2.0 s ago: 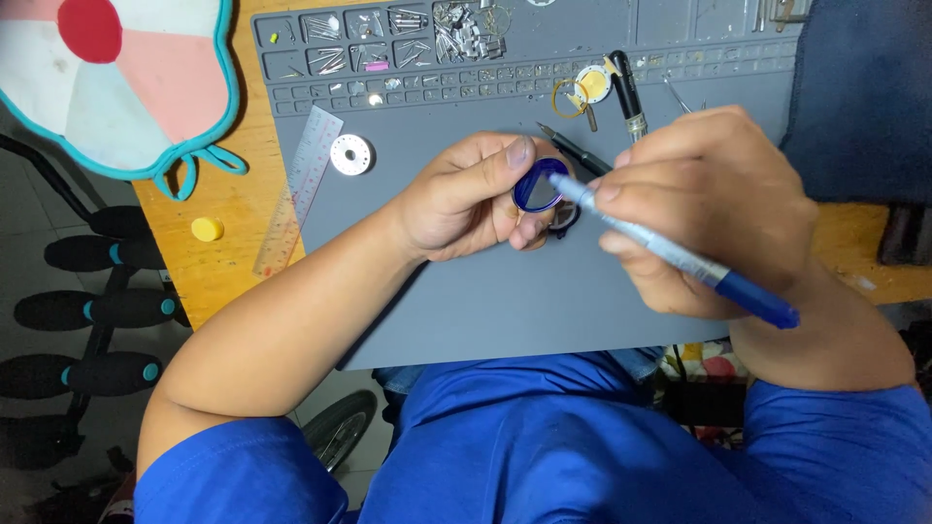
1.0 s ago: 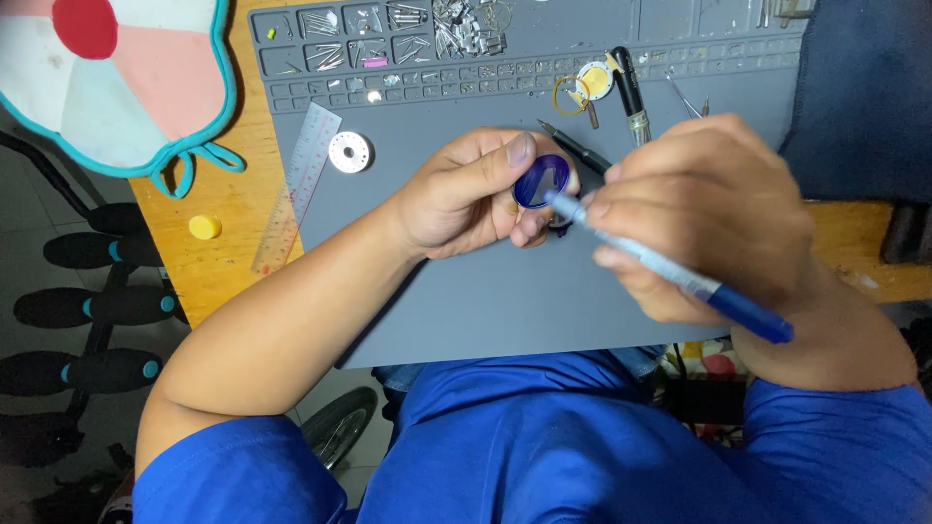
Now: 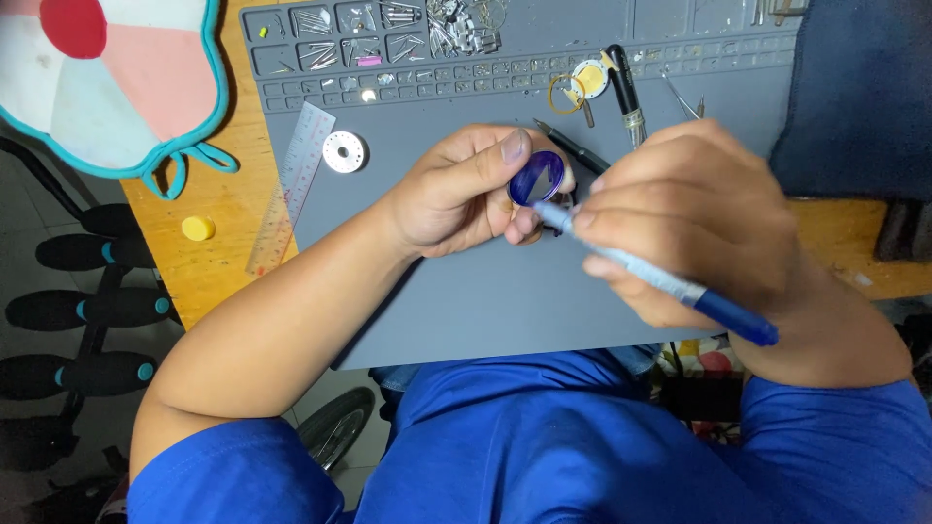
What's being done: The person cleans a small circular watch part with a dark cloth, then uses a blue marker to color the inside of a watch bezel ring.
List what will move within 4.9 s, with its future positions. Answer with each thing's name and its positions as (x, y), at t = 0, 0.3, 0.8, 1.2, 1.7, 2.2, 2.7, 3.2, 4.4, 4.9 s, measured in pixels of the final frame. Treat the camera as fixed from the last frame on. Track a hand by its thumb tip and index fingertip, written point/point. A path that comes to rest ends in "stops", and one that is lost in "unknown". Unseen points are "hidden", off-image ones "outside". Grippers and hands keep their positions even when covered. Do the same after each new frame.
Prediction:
blue marker pen: (655, 275) (650, 275) (666, 265) (674, 256) (662, 273) (650, 280) (661, 265) (678, 248) (688, 238) (674, 249)
left hand: (523, 145)/(559, 188) (521, 145)/(561, 187) (524, 145)/(560, 188) (523, 144)/(562, 183) (523, 144)/(568, 187) (522, 144)/(565, 182) (522, 142)/(563, 181) (523, 143)/(566, 177) stops
right hand: (592, 238)/(589, 228) (590, 242)/(589, 230) (595, 235)/(593, 223) (608, 230)/(603, 212) (597, 234)/(598, 225) (594, 236)/(592, 227) (601, 234)/(596, 220) (605, 225)/(603, 213) (613, 230)/(608, 201) (604, 232)/(597, 209)

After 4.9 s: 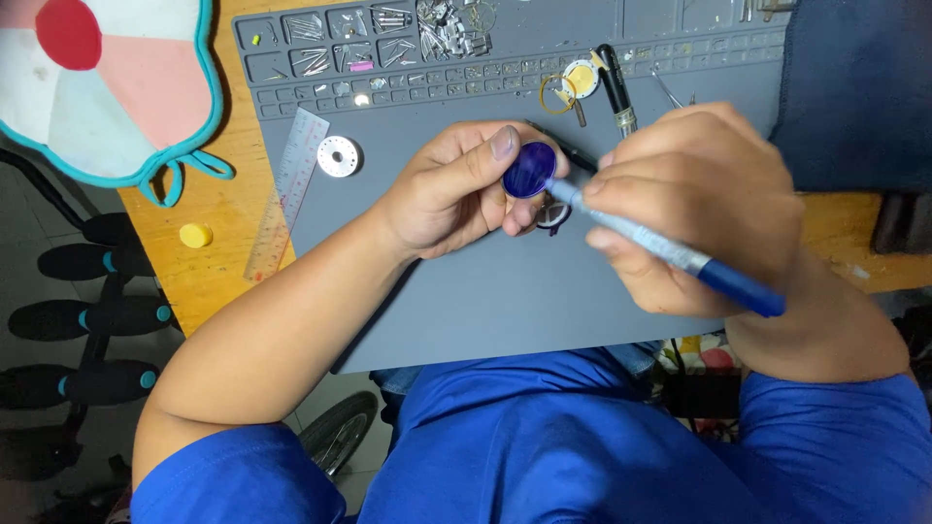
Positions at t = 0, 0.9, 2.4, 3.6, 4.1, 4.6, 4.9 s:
right hand: (595, 232)/(588, 209) (606, 223)/(603, 196) (596, 234)/(589, 206) (599, 230)/(591, 201) stops

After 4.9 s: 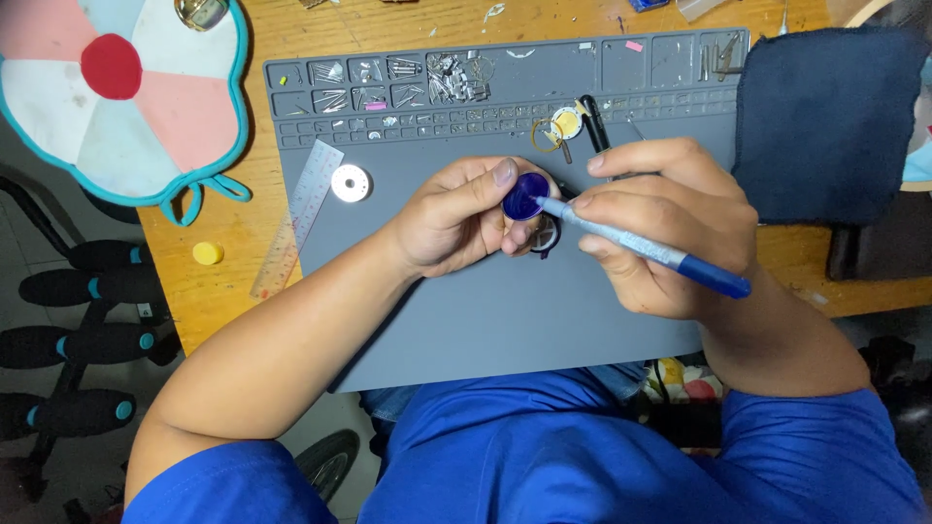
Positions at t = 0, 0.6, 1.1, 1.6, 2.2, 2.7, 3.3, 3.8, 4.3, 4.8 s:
blue marker pen: (642, 246) (637, 248) (645, 239) (654, 245) (632, 252) (623, 260) (628, 250) (623, 251) (611, 270) (607, 277)
right hand: (586, 234)/(583, 208) (587, 235)/(581, 206) (588, 228)/(583, 206) (595, 229)/(586, 205) (584, 245)/(576, 217) (573, 246)/(567, 221) (572, 233)/(567, 221) (568, 241)/(564, 225) (561, 247)/(556, 239) (559, 253)/(556, 243)

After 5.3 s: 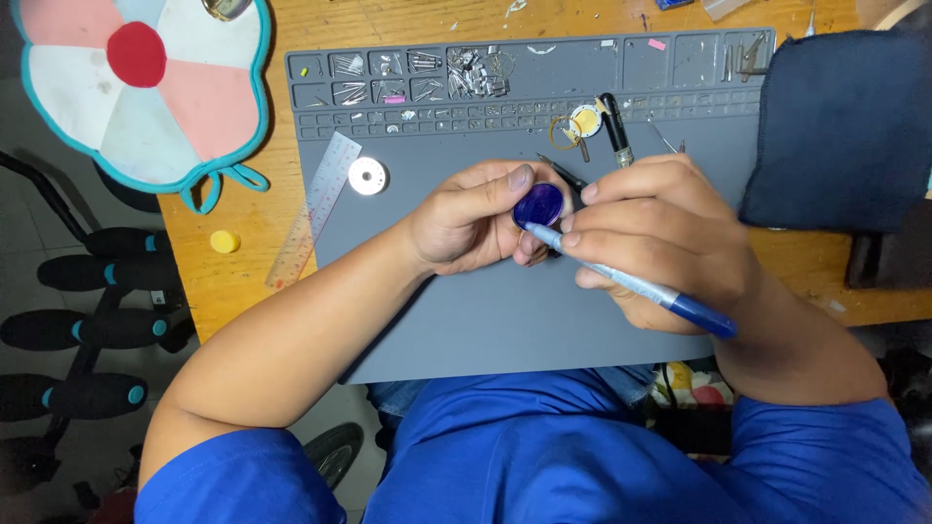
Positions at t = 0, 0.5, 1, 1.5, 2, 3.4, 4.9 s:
round blue-inked watch part: (537, 207) (537, 209) (537, 207) (536, 202) (538, 200) (548, 186) (541, 191)
blue marker pen: (629, 279) (641, 281) (638, 273) (646, 268) (672, 274) (697, 245) (655, 248)
left hand: (528, 174)/(566, 217) (526, 174)/(562, 215) (527, 172)/(560, 212) (526, 167)/(560, 208) (525, 166)/(568, 199) (528, 186)/(580, 179) (523, 175)/(574, 180)
right hand: (577, 253)/(578, 244) (588, 257)/(581, 235) (582, 254)/(576, 231) (586, 256)/(580, 225) (615, 265)/(606, 229) (635, 247)/(635, 199) (599, 246)/(593, 203)

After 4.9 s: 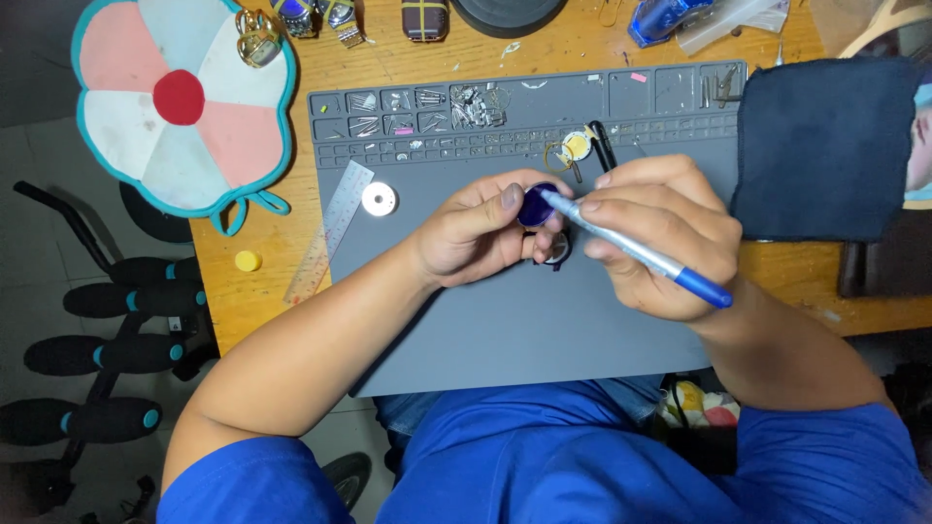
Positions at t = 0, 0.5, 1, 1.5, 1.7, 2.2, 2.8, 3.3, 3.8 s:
blue marker pen: (635, 249) (631, 250) (628, 257) (625, 265) (621, 260) (615, 268) (647, 240) (659, 240) (677, 253)
left hand: (519, 191)/(566, 195) (519, 191)/(567, 199) (514, 183)/(564, 197) (515, 183)/(560, 215) (516, 182)/(556, 219) (514, 183)/(560, 215) (518, 186)/(565, 196) (518, 198)/(566, 179) (522, 217)/(567, 187)
right hand: (585, 248)/(579, 211) (585, 255)/(575, 219) (585, 257)/(576, 226) (581, 261)/(572, 230) (580, 259)/(571, 230) (576, 262)/(566, 234) (591, 240)/(586, 211) (601, 243)/(593, 210) (627, 251)/(611, 227)

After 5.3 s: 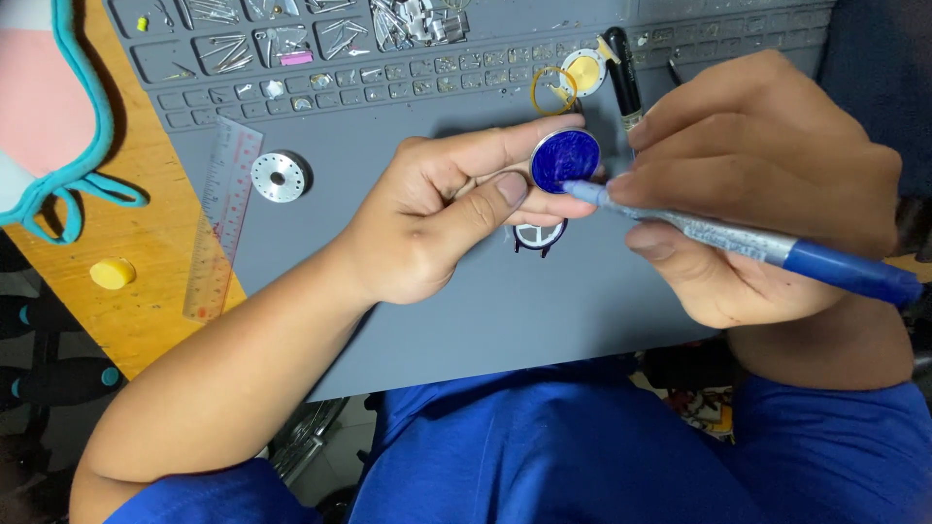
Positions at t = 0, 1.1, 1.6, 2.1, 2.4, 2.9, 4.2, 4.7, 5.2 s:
round blue-inked watch part: (565, 160) (561, 162) (561, 169) (555, 171) (549, 170) (546, 170) (531, 178) stops
blue marker pen: (740, 242) (748, 227) (731, 250) (690, 281) (688, 282) (696, 280) (737, 272) (735, 284) (731, 304)
left hand: (519, 187)/(568, 129) (519, 188)/(570, 141) (520, 195)/(571, 139) (517, 211)/(565, 150) (515, 208)/(561, 145) (510, 196)/(561, 145) (491, 162)/(555, 126) (489, 170)/(557, 135) (486, 165)/(551, 133)
right hand: (631, 226)/(616, 190) (638, 220)/(623, 179) (653, 238)/(624, 195) (614, 279)/(601, 218) (618, 281)/(600, 220) (623, 277)/(606, 221) (647, 272)/(626, 215) (654, 287)/(628, 225) (641, 303)/(629, 231)

